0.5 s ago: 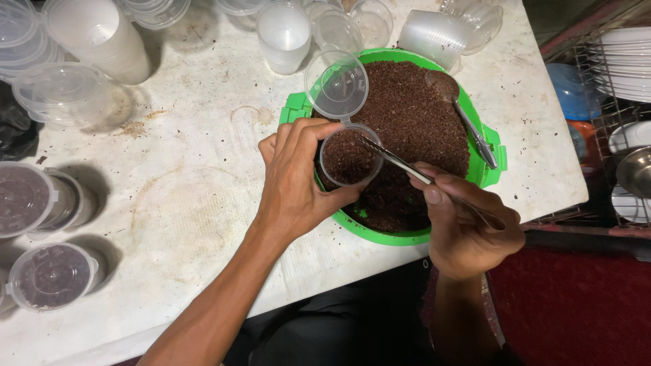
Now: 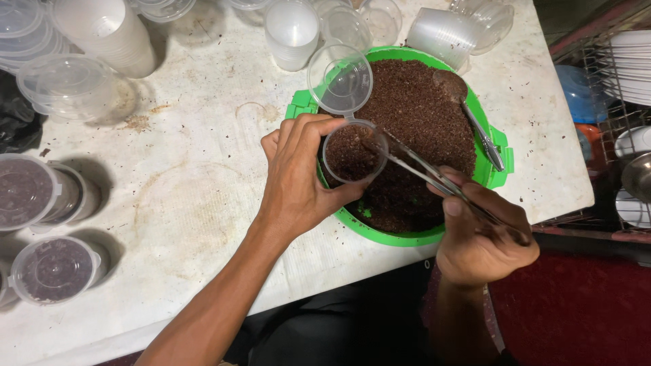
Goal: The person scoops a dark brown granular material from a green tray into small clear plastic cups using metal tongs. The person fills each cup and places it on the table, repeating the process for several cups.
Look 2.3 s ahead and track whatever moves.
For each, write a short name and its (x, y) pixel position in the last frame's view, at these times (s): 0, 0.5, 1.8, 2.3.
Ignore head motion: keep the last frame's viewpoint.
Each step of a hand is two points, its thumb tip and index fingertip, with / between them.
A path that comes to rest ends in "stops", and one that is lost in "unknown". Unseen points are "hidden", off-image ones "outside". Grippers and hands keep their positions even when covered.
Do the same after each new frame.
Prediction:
long metal tongs: (451, 189) (445, 193) (437, 196) (459, 210)
left hand: (371, 180)/(350, 126) (367, 174)/(340, 123) (367, 170)/(337, 120) (369, 170)/(341, 112)
right hand: (452, 197)/(469, 190) (443, 204)/(466, 195) (443, 203)/(455, 198) (458, 207)/(469, 206)

